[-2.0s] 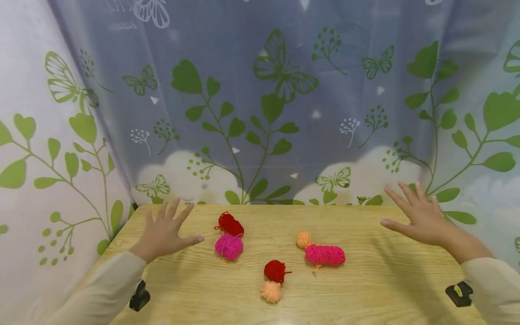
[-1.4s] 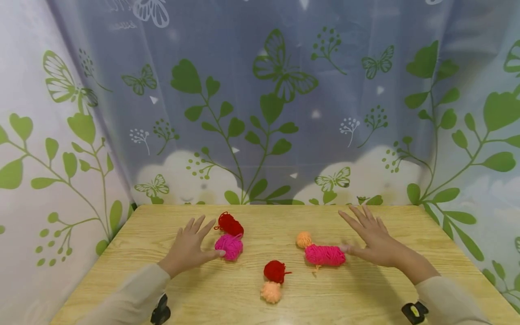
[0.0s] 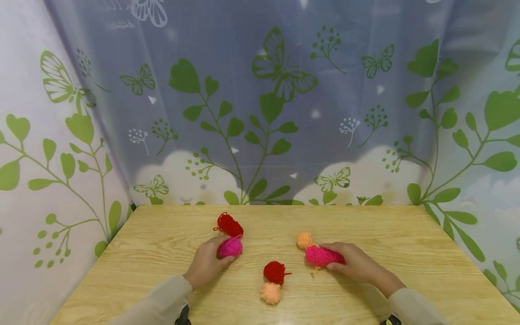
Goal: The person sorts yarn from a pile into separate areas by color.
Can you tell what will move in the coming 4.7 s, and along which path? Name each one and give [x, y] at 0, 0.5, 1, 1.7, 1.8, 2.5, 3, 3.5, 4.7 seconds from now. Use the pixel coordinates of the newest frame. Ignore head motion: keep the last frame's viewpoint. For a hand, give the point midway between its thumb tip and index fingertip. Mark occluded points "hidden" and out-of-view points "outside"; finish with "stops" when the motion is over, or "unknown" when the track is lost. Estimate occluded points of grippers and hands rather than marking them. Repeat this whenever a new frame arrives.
magenta yarn ball: [230, 247] [221, 244] [202, 251] [191, 272] stops
hot pink oblong yarn skein: [325, 256] [325, 257] [324, 257] [324, 257] [324, 256] [324, 256] [322, 243] [303, 236] [222, 250]
left hand: [234, 242] [226, 240] [209, 246] [197, 266] stops
right hand: [320, 251] [320, 251] [320, 251] [319, 251] [320, 251] [320, 250] [319, 239] [300, 233] [223, 245]

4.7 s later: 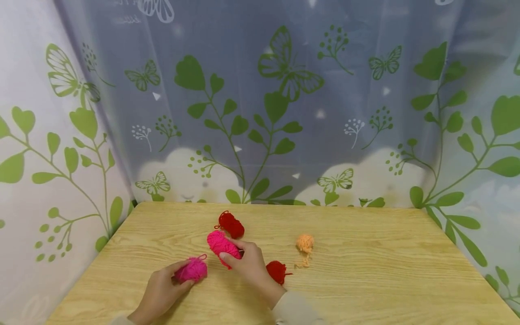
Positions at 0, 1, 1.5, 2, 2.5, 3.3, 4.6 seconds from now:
hot pink oblong yarn skein: [223, 248] [213, 259] [213, 258] [214, 259] [214, 259] [222, 264] [222, 264]
right hand: [225, 244] [216, 256] [216, 256] [216, 256] [217, 250] [245, 239] [271, 262]

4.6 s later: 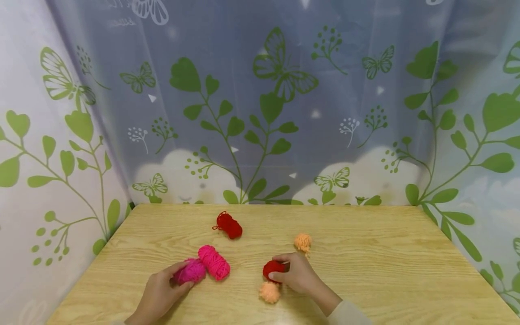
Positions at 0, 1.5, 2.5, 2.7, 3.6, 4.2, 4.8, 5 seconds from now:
round red yarn ball: [274, 270] [274, 270] [274, 270] [275, 268] [267, 236] [259, 217] [253, 208] [252, 206]
left hand: [195, 266] [232, 210] [235, 218] stops
right hand: [269, 262] [270, 262] [270, 261] [271, 260] [264, 228] [257, 212] [251, 203] [251, 201]

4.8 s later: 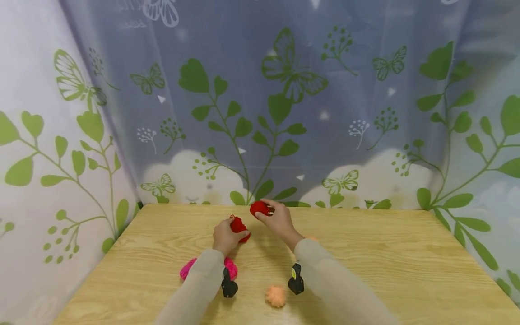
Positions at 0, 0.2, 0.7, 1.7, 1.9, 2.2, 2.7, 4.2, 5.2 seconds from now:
round red yarn ball: [260, 209] [259, 208] [258, 212] [250, 224] stops
right hand: [258, 204] [258, 202] [257, 206] [253, 218] [253, 218] [253, 218] [259, 210] [305, 236] [305, 238]

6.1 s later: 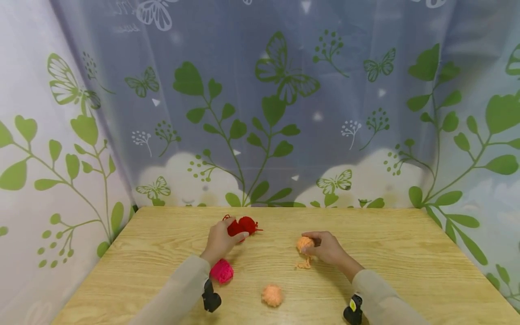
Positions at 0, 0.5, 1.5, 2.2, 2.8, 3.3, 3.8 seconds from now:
peach yarn ball with loose tail: [305, 245] [305, 245] [305, 246] [304, 246] [298, 261] [291, 282] [291, 287]
left hand: [243, 222] [263, 248] [278, 285] stops
right hand: [300, 238] [300, 238] [300, 238] [299, 238] [293, 253] [286, 274] [285, 279]

